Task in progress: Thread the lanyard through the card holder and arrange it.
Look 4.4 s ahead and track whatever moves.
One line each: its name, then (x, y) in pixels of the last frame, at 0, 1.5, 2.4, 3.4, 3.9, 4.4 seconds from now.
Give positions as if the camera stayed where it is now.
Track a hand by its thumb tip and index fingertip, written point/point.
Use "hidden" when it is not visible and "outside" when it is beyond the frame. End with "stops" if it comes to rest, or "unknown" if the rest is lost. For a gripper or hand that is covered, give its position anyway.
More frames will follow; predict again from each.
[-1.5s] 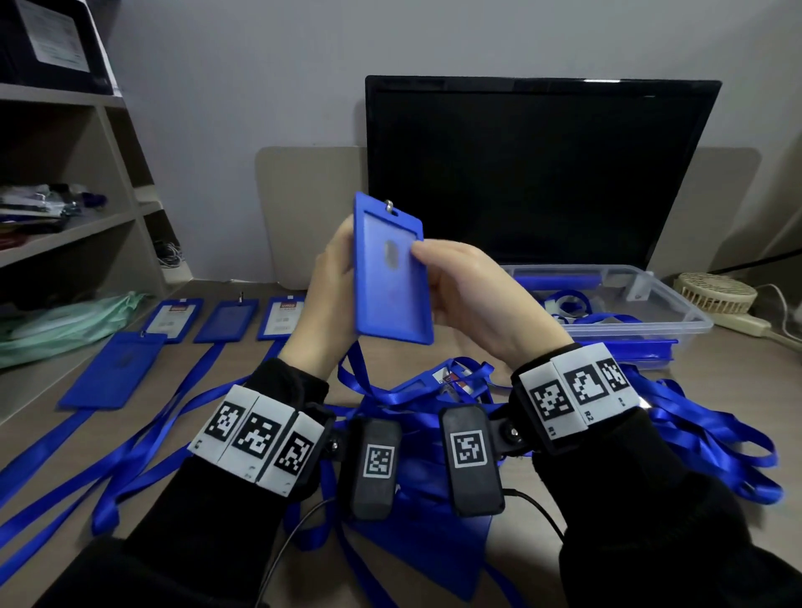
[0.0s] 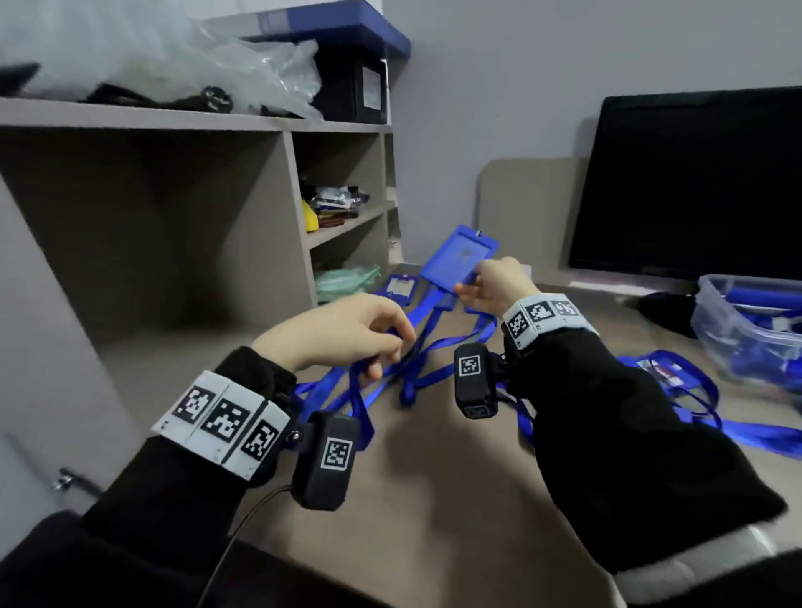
blue card holder: (457, 259) (433, 324) stops
blue lanyard with metal hook: (395, 345) (394, 384) (446, 371) (427, 371) stops
blue card holder: hidden hidden hidden (628, 374) (645, 291) (674, 283)
blue lanyard with white clip: hidden hidden hidden (603, 384) (620, 334) (605, 339)
left hand: (393, 340)/(411, 342) (418, 359)/(426, 345) (483, 355)/(458, 356) (620, 371)/(616, 386) (626, 291)/(647, 273) (668, 247)/(666, 255)
right hand: (476, 276)/(468, 270) (457, 300)/(458, 292) (539, 306)/(534, 310) (638, 342)/(638, 359) (650, 295)/(635, 297) (683, 270)/(664, 264)

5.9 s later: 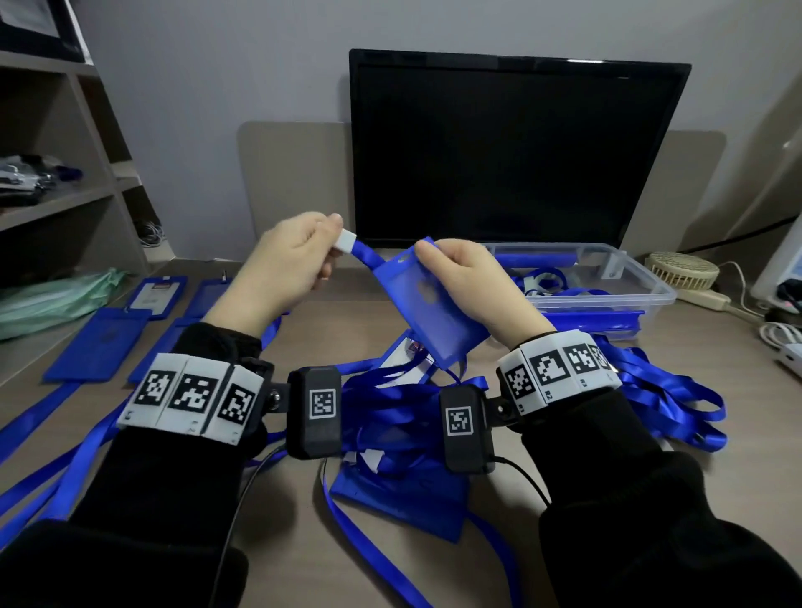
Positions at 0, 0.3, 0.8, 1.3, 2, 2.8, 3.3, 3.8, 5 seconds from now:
blue card holder: (430, 303) (434, 277) (464, 243) (552, 212) (648, 268) (675, 256) (677, 246) (704, 235) (765, 213)
blue lanyard with white clip: (363, 253) (399, 271) (409, 268) (452, 242) (538, 255) (562, 277) (562, 277) hidden hidden
blue lanyard with metal hook: hidden hidden hidden hidden (685, 353) (685, 353) (687, 384) (723, 255) (701, 186)
left hand: (338, 211)/(341, 252) (376, 217)/(398, 223) (390, 253)/(396, 262) (395, 242)/(413, 251) (545, 211)/(522, 201) (606, 396)/(600, 402) (580, 405)/(594, 413) (643, 224)/(644, 194) (531, 210)/(566, 209)
right hand: (416, 242)/(432, 279) (417, 222)/(387, 256) (465, 181)/(439, 220) (564, 165)/(532, 187) (655, 222)/(626, 245) (683, 215)/(653, 235) (689, 197)/(659, 217) (713, 182)/(673, 201) outside/(788, 152)

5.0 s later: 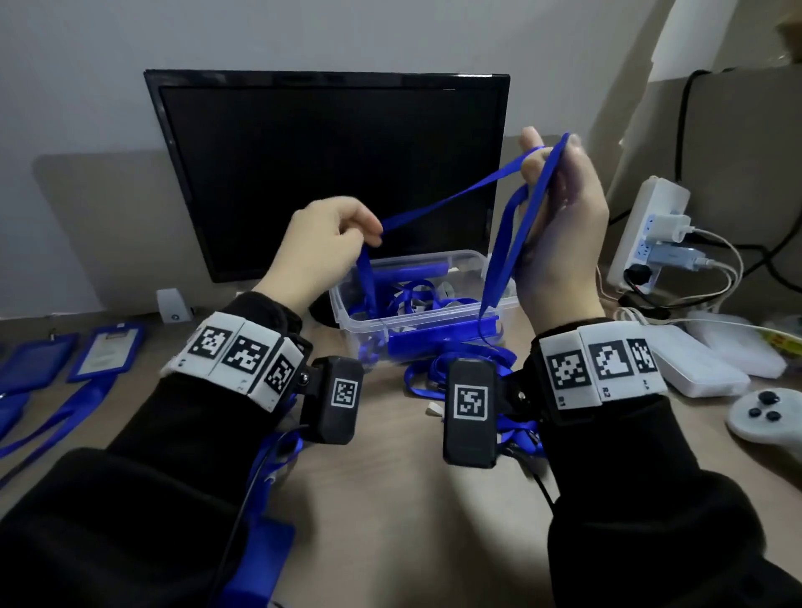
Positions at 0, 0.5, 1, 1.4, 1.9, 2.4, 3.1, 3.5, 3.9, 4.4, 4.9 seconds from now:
blue card holder: (526, 223) (392, 237) (254, 281) (230, 318) (205, 295) (207, 293) (214, 319) (198, 332) (189, 329) (186, 332) (199, 308)
blue lanyard with metal hook: (432, 207) (278, 255) (71, 371) (47, 373) (38, 368) (23, 397) (34, 403) (10, 414) outside outside outside
left hand: (347, 232)/(383, 228) (251, 234)/(290, 190) (121, 299)/(129, 266) (109, 309)/(118, 281) (127, 292)/(117, 271) (158, 307)/(174, 317) (112, 274)/(137, 285) (116, 275)/(106, 315) (128, 276)/(120, 326) (118, 285)/(143, 323) (142, 280)/(121, 323)
right hand: (559, 141)/(530, 162) (402, 156)/(345, 184) (251, 232)/(233, 261) (202, 269)/(193, 300) (192, 249)/(163, 272) (198, 246)/(165, 266) (185, 265)/(183, 293) (163, 278)/(159, 306) (152, 278)/(145, 313) (151, 287)/(139, 324) (179, 278)/(164, 300)

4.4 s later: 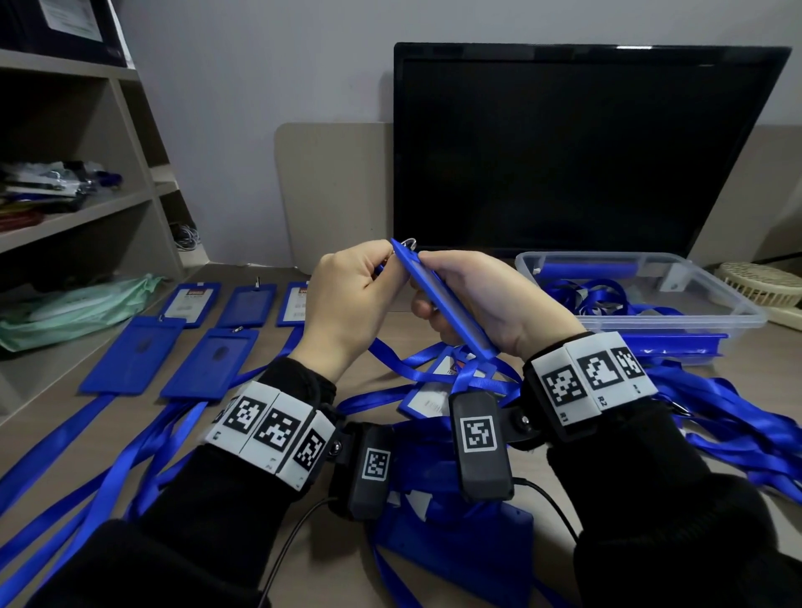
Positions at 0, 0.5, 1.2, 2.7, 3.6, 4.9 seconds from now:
blue card holder: (442, 300) (452, 279) (399, 264) (301, 201) (278, 357) (284, 357)
blue lanyard with metal hook: (386, 356) (388, 356) (383, 345) (213, 238) (214, 502) (181, 466)
left hand: (410, 247)/(403, 286) (416, 244)/(400, 283) (393, 226)/(408, 242) (177, 258)/(208, 269) outside/(217, 506) (440, 388)/(431, 386)
right hand: (418, 253)/(403, 286) (441, 247)/(421, 266) (412, 246)/(384, 240) (336, 206)/(350, 219) (322, 343)/(308, 347) (471, 328)/(463, 335)

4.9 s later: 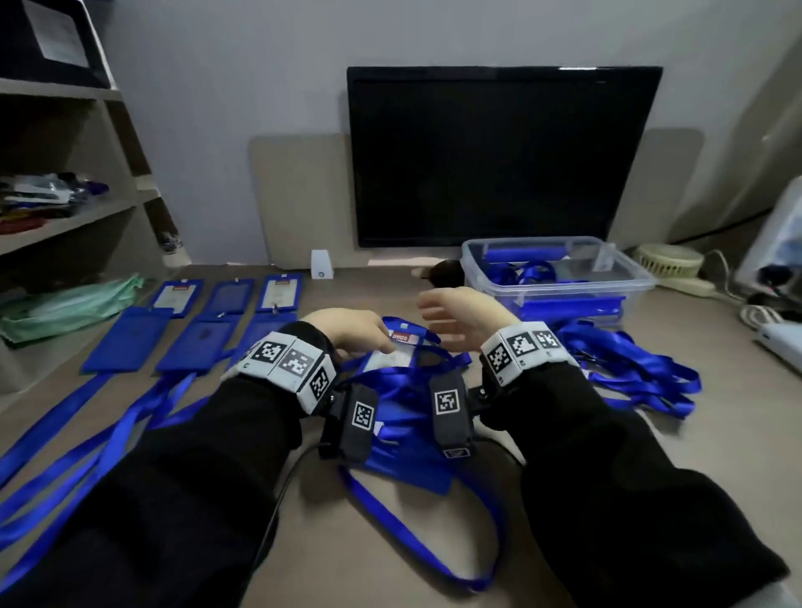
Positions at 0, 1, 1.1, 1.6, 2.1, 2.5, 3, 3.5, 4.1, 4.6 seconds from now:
blue card holder with ID insert: (393, 350) (390, 281) (404, 284) (418, 275) (428, 280) (431, 280) (437, 281) (443, 283) (455, 268) (483, 252)
blue lanyard with white clip: (420, 336) (375, 235) (398, 241) (371, 241) (365, 298) (391, 329) (389, 330) (389, 328) (391, 314) (434, 305)
left hand: (393, 347)/(388, 350) (380, 238)/(381, 236) (397, 235)/(401, 234) (355, 230)/(379, 234) (383, 242)/(382, 239) (422, 258)/(416, 274) (428, 255)/(421, 263) (418, 216)/(415, 256) (411, 202)/(440, 220) (391, 219)/(401, 208)
right hand: (417, 298)/(414, 307) (428, 261)/(419, 260) (422, 263)/(411, 262) (438, 250)/(434, 250) (432, 246)/(427, 247) (430, 248)/(426, 247) (430, 236)/(422, 243) (431, 230)/(423, 237) (449, 237)/(423, 250) (482, 215)/(463, 228)

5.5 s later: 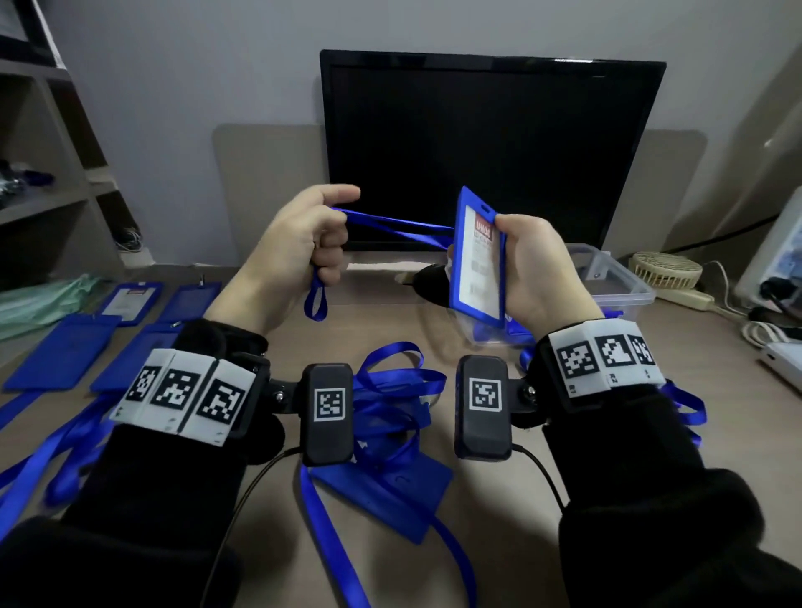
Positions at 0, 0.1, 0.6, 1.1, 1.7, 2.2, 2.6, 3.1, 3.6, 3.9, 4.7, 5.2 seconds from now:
blue card holder with ID insert: (479, 257) (492, 256) (638, 267) (652, 272) (651, 251) (663, 244) (674, 243) (677, 225) (636, 194) (596, 206) (481, 295) (458, 285)
blue lanyard with white clip: (382, 226) (396, 228) (543, 227) (493, 278) (488, 278) (488, 278) (488, 278) (488, 278) (488, 278) (488, 278) hidden hidden
blue lanyard with white clip: hidden hidden hidden (579, 406) (579, 406) (578, 386) (619, 265) (597, 176) (506, 196) (477, 250) (387, 318) (359, 331)
left hand: (335, 216)/(365, 198) (341, 220)/(378, 205) (512, 212)/(542, 212) (535, 255)/(510, 237) (565, 402)/(574, 392) (564, 378)/(545, 378) (629, 181)/(625, 197) (522, 186)/(530, 199) (390, 193)/(394, 208) (415, 190)/(422, 212) (394, 253)/(379, 265) (389, 264)/(393, 251)
right hand: (482, 219)/(463, 234) (498, 219)/(479, 233) (664, 241)/(627, 241) (678, 243)/(644, 246) (676, 217)/(654, 229) (692, 203)/(666, 218) (667, 200)/(633, 216) (694, 183)/(673, 184) (671, 157)/(630, 154) (615, 162)/(579, 165) (478, 242)/(464, 257) (474, 230)/(465, 242)

